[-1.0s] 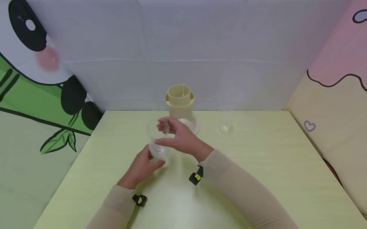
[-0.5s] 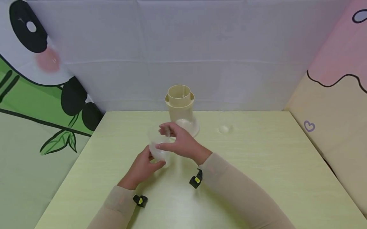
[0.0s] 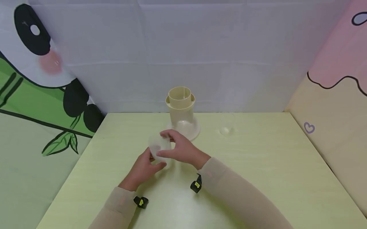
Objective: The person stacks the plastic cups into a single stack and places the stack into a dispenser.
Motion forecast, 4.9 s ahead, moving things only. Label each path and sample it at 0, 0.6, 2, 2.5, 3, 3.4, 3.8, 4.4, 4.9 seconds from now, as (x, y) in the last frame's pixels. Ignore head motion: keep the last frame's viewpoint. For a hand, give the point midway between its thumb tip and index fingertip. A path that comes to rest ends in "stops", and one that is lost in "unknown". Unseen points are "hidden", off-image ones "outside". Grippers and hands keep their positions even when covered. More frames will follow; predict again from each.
right hand: (154, 143) (157, 144) (213, 116) (223, 114) (226, 115) (223, 117) (220, 120) (219, 120) (215, 120)

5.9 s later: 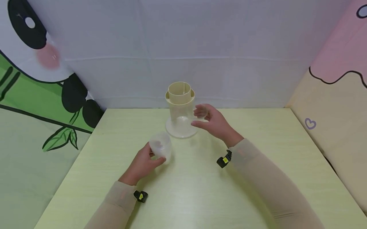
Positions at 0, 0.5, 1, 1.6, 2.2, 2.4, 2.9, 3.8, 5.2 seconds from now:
clear plastic cup: (198, 118) (181, 121) (166, 124) (160, 130) (159, 136) (159, 137) (159, 142) hidden hidden
right hand: (189, 115) (171, 119) (158, 124) (153, 129) (152, 133) (152, 135) (153, 140) (162, 140) (162, 149)

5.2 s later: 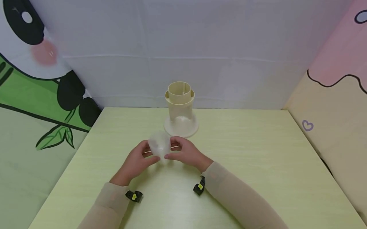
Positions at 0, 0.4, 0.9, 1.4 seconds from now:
stack of clear plastic cups: (160, 146) (161, 144) (164, 135) (166, 102)
left hand: (153, 149) (154, 147) (158, 138) (159, 107)
right hand: (160, 149) (161, 147) (165, 139) (167, 106)

